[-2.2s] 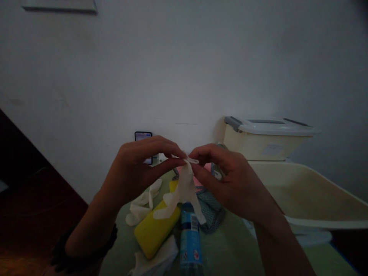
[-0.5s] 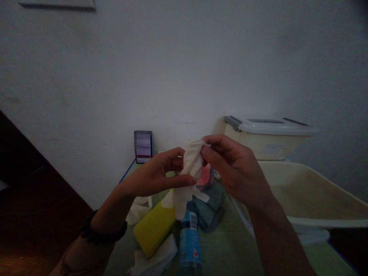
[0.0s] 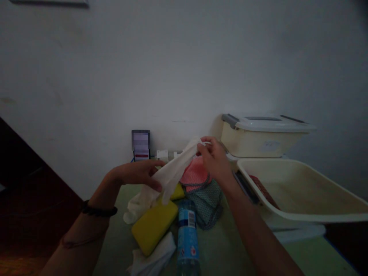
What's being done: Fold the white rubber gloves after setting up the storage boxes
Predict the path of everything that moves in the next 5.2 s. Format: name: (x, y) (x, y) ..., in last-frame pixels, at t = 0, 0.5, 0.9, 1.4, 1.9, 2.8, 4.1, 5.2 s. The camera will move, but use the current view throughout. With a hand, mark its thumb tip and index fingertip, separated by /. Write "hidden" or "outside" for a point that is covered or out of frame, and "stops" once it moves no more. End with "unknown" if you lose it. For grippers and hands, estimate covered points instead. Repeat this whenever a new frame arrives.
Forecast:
white rubber glove: (175, 169) (181, 169) (180, 170) (184, 172) (182, 165) (176, 167) (202, 165) (203, 164)
left hand: (164, 192)/(170, 174) (176, 184)/(173, 175) (169, 176)/(168, 180) (173, 185)/(173, 188) (168, 180)/(168, 180) unknown
right hand: (200, 144)/(198, 142) (201, 158)/(194, 150) (200, 157)/(193, 155) (200, 158)/(194, 155) (200, 156)/(192, 155) (195, 146)/(195, 148) (220, 126)/(218, 129) (223, 126)/(216, 134)

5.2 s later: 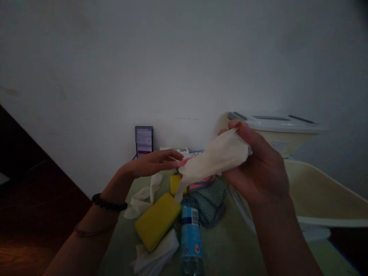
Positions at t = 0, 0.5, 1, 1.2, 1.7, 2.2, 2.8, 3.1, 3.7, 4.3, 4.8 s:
white rubber glove: (212, 162) (209, 173) (208, 167) (212, 168) (214, 164) (213, 165) (208, 185) (198, 183) (203, 188) (194, 186) (198, 187)
left hand: (180, 166)/(184, 163) (202, 196)/(207, 174) (196, 193)/(194, 171) (194, 196)/(201, 175) (182, 173)/(195, 170) (189, 197)/(202, 160) (196, 174)/(204, 163) (207, 165)/(202, 163) (199, 157)/(188, 150) (185, 146)/(183, 144) (186, 157)/(182, 151)
right hand: (234, 123)/(226, 131) (221, 136)/(219, 141) (242, 119)/(242, 118) (252, 118)/(256, 116) (254, 119)/(255, 117) (262, 117)/(263, 118) (216, 136)/(214, 127) (206, 151)/(210, 127) (199, 160)/(208, 130) (208, 155)/(208, 148) (208, 150)/(206, 152)

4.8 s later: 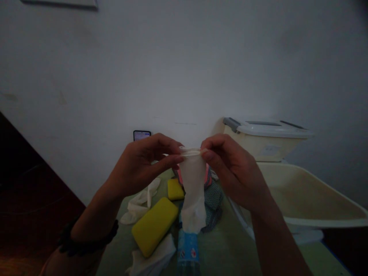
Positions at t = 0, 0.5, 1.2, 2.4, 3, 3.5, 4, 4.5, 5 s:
white rubber glove: (193, 189) (189, 187) (179, 178) (174, 174) (192, 170) (197, 176) (200, 167) (194, 166) (201, 170)
left hand: (182, 160)/(179, 155) (182, 159)/(176, 149) (161, 129)/(151, 117) (180, 148)/(170, 129) (192, 172)/(177, 148) (204, 187)/(204, 177) (198, 175)/(191, 162) (194, 169)/(186, 171) (198, 174)/(189, 171)
right hand: (203, 154)/(201, 156) (199, 155)/(200, 154) (179, 194)/(180, 192) (182, 162)/(180, 157) (208, 140)/(212, 141) (208, 137)/(221, 139) (219, 132)/(228, 136) (216, 133)/(223, 136) (219, 132)/(224, 134)

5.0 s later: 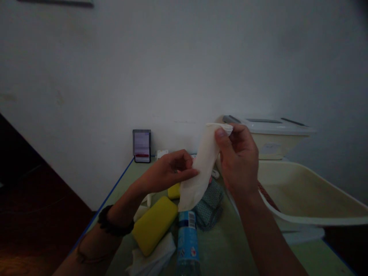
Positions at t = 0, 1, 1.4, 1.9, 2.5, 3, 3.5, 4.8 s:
white rubber glove: (200, 169) (202, 167) (199, 169) (198, 171) (176, 171) (176, 175) (178, 176) (179, 169)
left hand: (198, 174)/(188, 170) (210, 189)/(205, 178) (202, 190)/(206, 187) (192, 201)/(197, 200) (166, 169)/(174, 176) (168, 177)/(164, 180) (170, 179)/(166, 182) (172, 162)/(172, 166)
right hand: (218, 130)/(223, 133) (220, 128)/(228, 133) (219, 129)/(225, 134) (230, 126)/(234, 134) (207, 146)/(208, 150) (205, 155)/(205, 160) (204, 157)/(203, 161) (197, 150)/(198, 149)

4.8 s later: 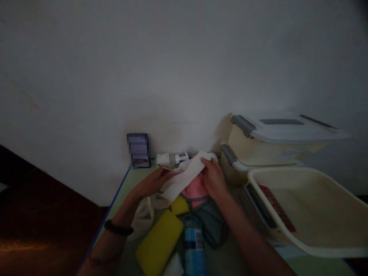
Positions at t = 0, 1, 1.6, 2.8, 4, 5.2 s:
white rubber glove: (182, 179) (213, 180) (213, 192) (216, 188) (192, 184) (189, 198)
left hand: (174, 171)/(174, 174) (197, 197)/(192, 193) (203, 219)/(208, 200) (194, 220)/(199, 210) (198, 190)/(194, 196) (198, 192)/(200, 184)
right hand: (202, 158)/(203, 156) (248, 140)/(241, 136) (251, 138)/(246, 134) (254, 139)/(244, 133) (218, 146)/(210, 145) (209, 150)/(198, 145)

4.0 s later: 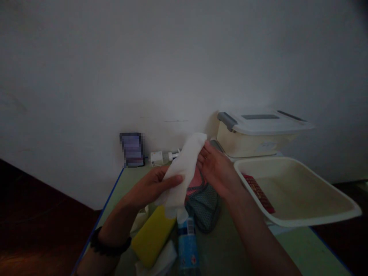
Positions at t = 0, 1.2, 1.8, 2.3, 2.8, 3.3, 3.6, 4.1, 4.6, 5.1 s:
white rubber glove: (181, 175) (178, 188) (192, 174) (173, 188) (176, 189) (179, 179) (179, 181) (178, 183) (181, 177) (180, 183)
left hand: (186, 180)/(183, 186) (186, 181)/(189, 176) (183, 171)/(198, 177) (177, 168)/(188, 179) (177, 169)/(186, 175) (173, 165)/(184, 169) (174, 166)/(186, 168) (178, 177)/(187, 170) (178, 200)/(185, 182) (174, 217)/(190, 190)
right hand: (203, 140)/(196, 140) (196, 145)/(187, 141) (204, 150)/(197, 133) (188, 181)/(168, 185) (188, 182)/(169, 176) (191, 167)/(189, 156) (191, 164)/(187, 156) (195, 165)/(186, 172) (193, 162)/(188, 157) (194, 163)/(189, 158)

